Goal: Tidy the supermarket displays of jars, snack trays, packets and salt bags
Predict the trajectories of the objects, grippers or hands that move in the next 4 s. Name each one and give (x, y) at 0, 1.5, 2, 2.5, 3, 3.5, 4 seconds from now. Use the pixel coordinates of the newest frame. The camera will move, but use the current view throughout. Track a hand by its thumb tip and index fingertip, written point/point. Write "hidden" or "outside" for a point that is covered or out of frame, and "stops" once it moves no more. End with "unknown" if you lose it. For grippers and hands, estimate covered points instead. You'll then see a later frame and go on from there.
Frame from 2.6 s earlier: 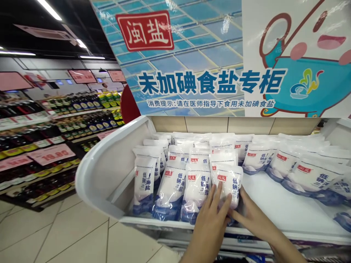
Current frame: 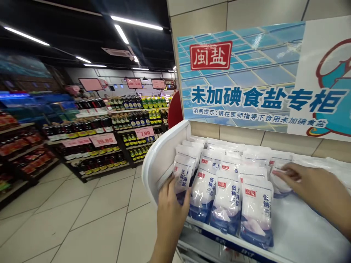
left hand: (188, 187)/(179, 176) (185, 186)/(182, 169) stops
right hand: (272, 174)/(279, 177) (178, 170)/(179, 168) (198, 135)/(197, 134) (196, 135)/(192, 136) (193, 163)/(195, 167) (195, 171)/(195, 170) (189, 163)/(184, 158)

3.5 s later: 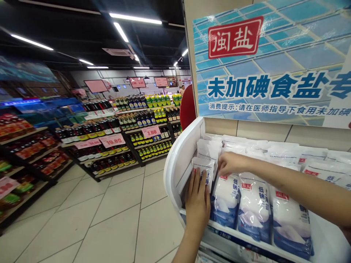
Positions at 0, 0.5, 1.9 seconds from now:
right hand: (219, 174)/(219, 173) (210, 165)/(203, 159) (207, 152)/(204, 138)

